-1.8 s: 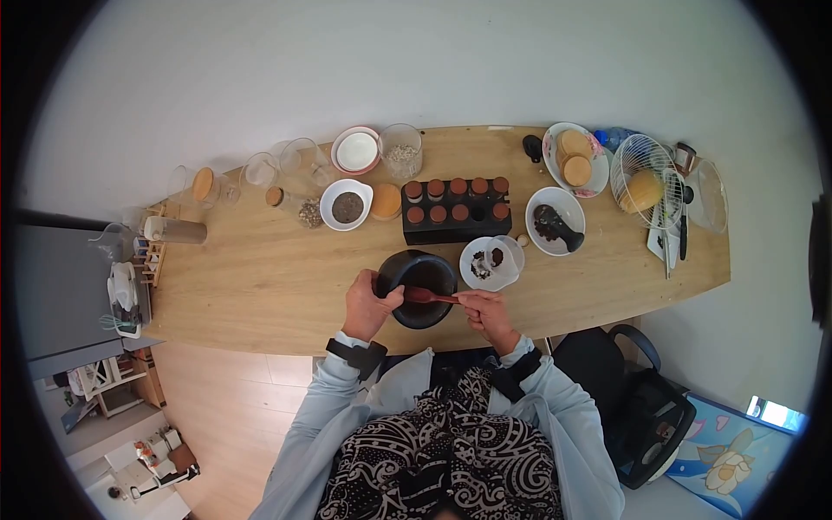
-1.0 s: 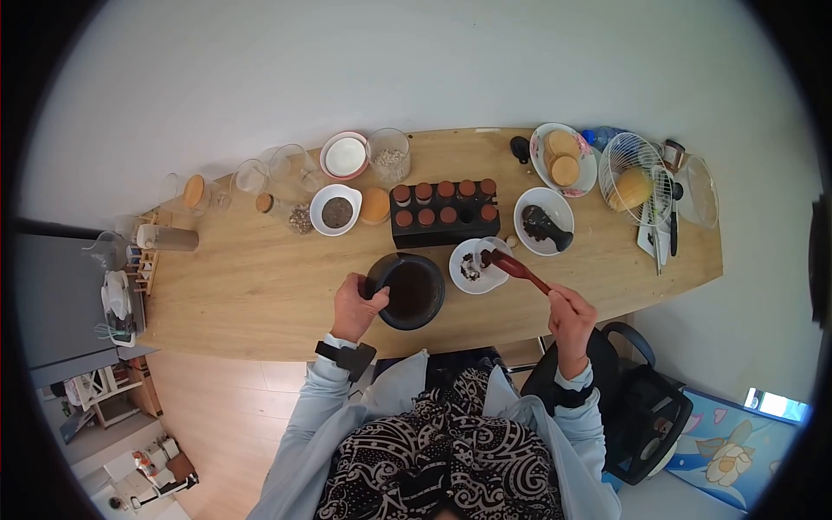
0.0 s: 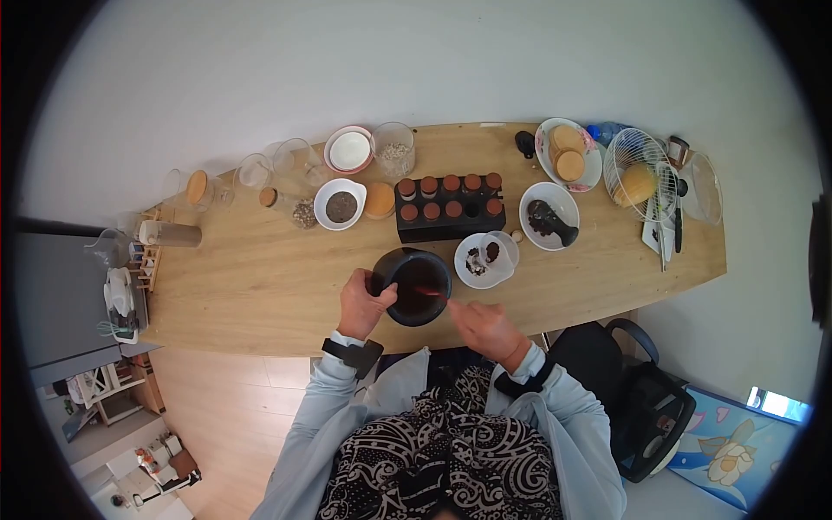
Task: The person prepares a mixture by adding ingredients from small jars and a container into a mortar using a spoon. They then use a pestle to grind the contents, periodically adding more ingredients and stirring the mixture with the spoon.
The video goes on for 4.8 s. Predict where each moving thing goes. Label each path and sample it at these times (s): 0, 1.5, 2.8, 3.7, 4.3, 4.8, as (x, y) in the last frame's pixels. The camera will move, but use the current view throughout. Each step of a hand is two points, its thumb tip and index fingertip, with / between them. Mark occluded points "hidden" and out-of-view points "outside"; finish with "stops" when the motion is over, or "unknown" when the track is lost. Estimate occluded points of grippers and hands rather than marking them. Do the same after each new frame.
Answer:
red-brown wooden spoon: (443, 298) (438, 294) (523, 271) (432, 296) (463, 290) (446, 300)
right hand: (462, 324)/(451, 304) (459, 294)/(451, 293) (543, 304)/(545, 289) (452, 317)/(438, 297) (473, 296)/(471, 291) (467, 298)/(461, 298)

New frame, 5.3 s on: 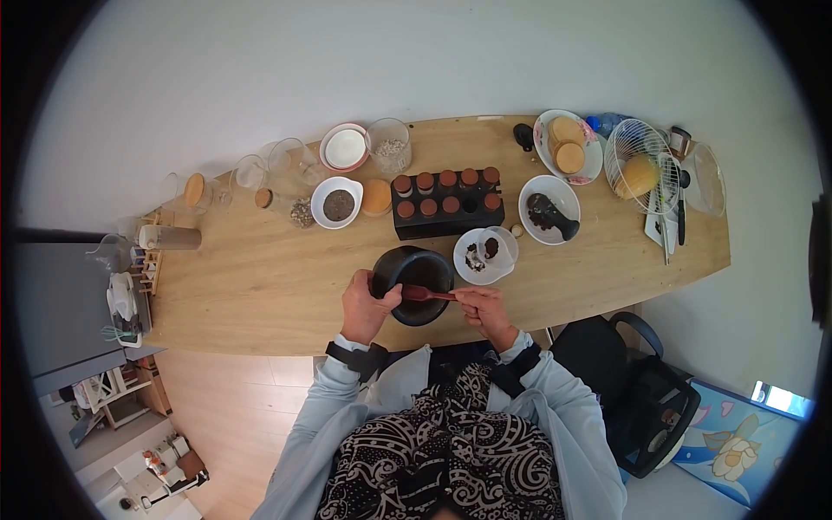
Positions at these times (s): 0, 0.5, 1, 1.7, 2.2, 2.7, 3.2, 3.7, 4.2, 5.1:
black stone mortar: (413, 285) (406, 282) (404, 282) (409, 283) (401, 283) (394, 286) (393, 285) (391, 290) (383, 290) (525, 201)
red-brown wooden spoon: (438, 295) (459, 294) (521, 262) (432, 301) (430, 299) (420, 289) (416, 273) (412, 280) (418, 282) (566, 226)
left hand: (399, 288)/(375, 279) (382, 281)/(368, 278) (378, 281)/(367, 280) (381, 290)/(366, 281) (375, 288)/(365, 284) (375, 290)/(369, 289) (384, 300)/(378, 276) (379, 311)/(375, 279) (366, 320)/(351, 270) (486, 235)/(483, 156)
right hand: (460, 293)/(453, 294) (491, 296)/(482, 293) (546, 296)/(548, 281) (454, 317)/(438, 301) (449, 319)/(437, 302) (437, 304)/(432, 291) (421, 272)/(426, 266) (411, 277)/(410, 275) (412, 281)/(405, 251) (568, 228)/(569, 188)

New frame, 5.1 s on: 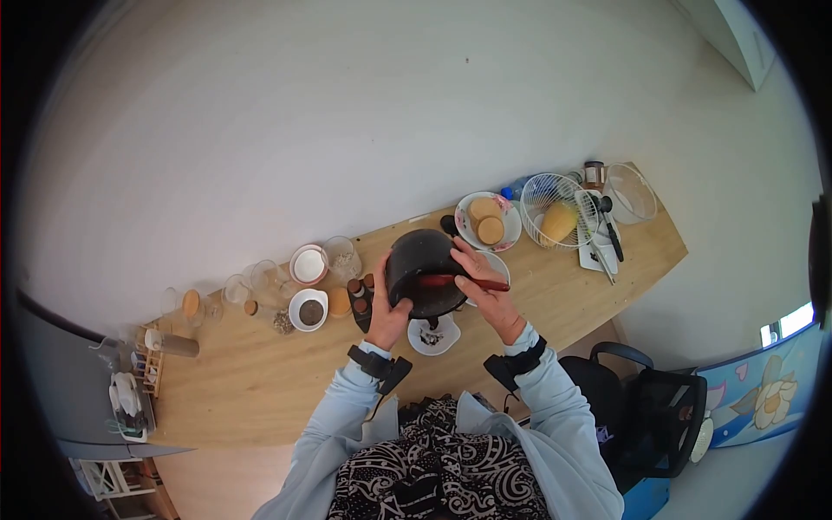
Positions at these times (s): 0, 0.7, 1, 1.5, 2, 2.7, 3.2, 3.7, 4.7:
red-brown wooden spoon: (459, 281) (467, 288) (456, 294) (452, 298) (439, 317) (442, 317) (450, 316) (446, 312) (445, 327)
right hand: (461, 282)/(453, 254) (465, 292)/(454, 261) (464, 296)/(466, 262) (462, 324)/(453, 306) (456, 341)/(441, 322) (453, 337)/(443, 325) (462, 338)/(451, 321) (459, 338)/(447, 323) (455, 344)/(442, 327)

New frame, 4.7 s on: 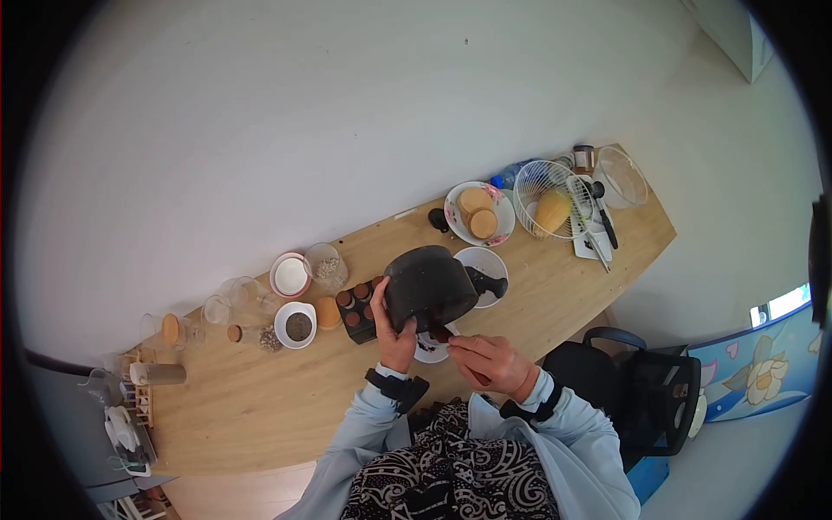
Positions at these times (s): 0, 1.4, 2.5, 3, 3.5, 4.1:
black stone mortar: (430, 286) (428, 285) (364, 379) stops
red-brown wooden spoon: (455, 346) (497, 320) (371, 397) (362, 385) (371, 381) (371, 381)
left hand: (411, 322)/(387, 280) (411, 322)/(381, 278) (370, 398)/(351, 373) (370, 396)/(356, 377) (317, 401)/(322, 404) (335, 379)/(339, 381)
right hand: (466, 362)/(453, 348) (489, 347)/(483, 334) (435, 373)/(427, 373) (403, 370)/(397, 368) (457, 350)/(455, 346) (445, 336)/(443, 326)

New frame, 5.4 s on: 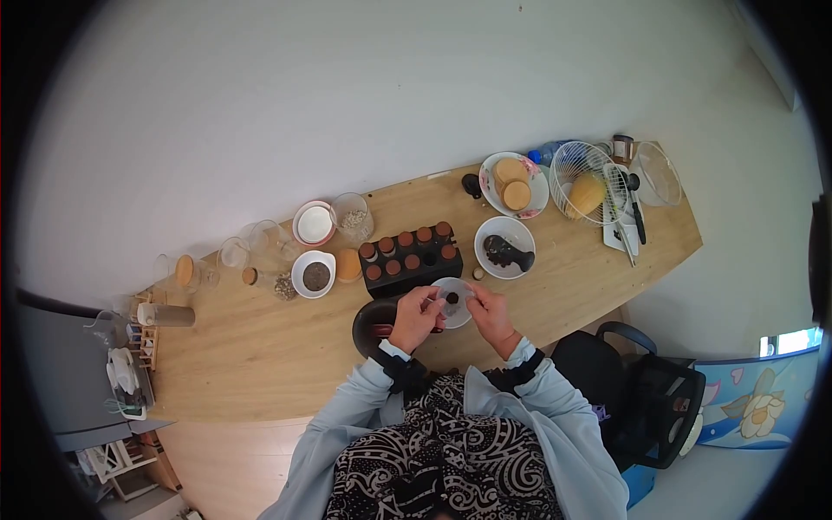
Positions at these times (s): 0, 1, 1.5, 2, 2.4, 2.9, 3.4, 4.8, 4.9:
clear plastic funnel: (451, 298) (452, 299) (453, 298) (452, 298) (452, 298) (452, 299) (475, 288) hidden hidden
left hand: (441, 301)/(442, 292) (445, 303)/(447, 297) (445, 302)/(447, 297) (446, 302)/(447, 297) (443, 297)/(447, 296) (433, 291)/(441, 295) (443, 312)/(443, 289) (453, 312)/(455, 288) (455, 316)/(454, 289)
right hand: (469, 300)/(465, 285) (470, 301)/(466, 287) (470, 301)/(466, 286) (470, 301)/(466, 283) (468, 303)/(466, 281) (469, 302)/(466, 283) (484, 293)/(480, 277) (441, 320)/(442, 295) (438, 318)/(440, 295)

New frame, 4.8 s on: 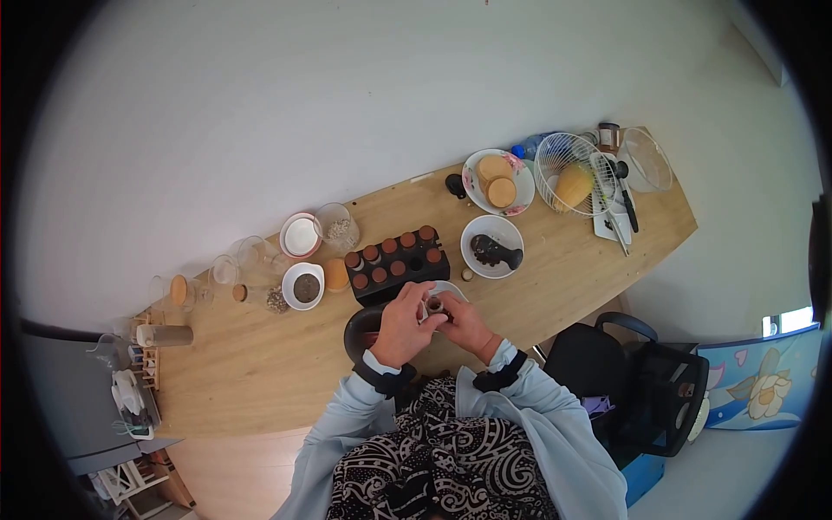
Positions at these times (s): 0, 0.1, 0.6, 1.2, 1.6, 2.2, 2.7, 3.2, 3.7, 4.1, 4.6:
small glass spice jar: (433, 307) (432, 307) (411, 315) (423, 317) (425, 326) (413, 347) (416, 329) (413, 330) (413, 332) (411, 329) (424, 324)
small brown jar cap: (467, 274) (467, 274) (467, 275) (462, 318) (441, 317) (429, 342) (431, 322) (429, 322) (423, 327) (422, 324) (435, 319)
left hand: (439, 317)/(439, 293) (441, 321)/(438, 295) (423, 329)/(419, 306) (432, 331)/(430, 309) (435, 341)/(432, 314) (419, 356)/(424, 361) (422, 337)/(422, 341) (420, 338)/(423, 347) (419, 340)/(423, 343) (415, 339)/(423, 335) (431, 334)/(430, 310)
right hand: (429, 325)/(429, 300) (426, 323)/(426, 300) (477, 292)/(469, 278) (469, 324)/(468, 313) (448, 329)/(441, 308) (445, 348)/(426, 339) (439, 336)/(425, 316) (437, 340)/(428, 313) (427, 336)/(413, 307) (432, 335)/(417, 309) (440, 328)/(424, 311)

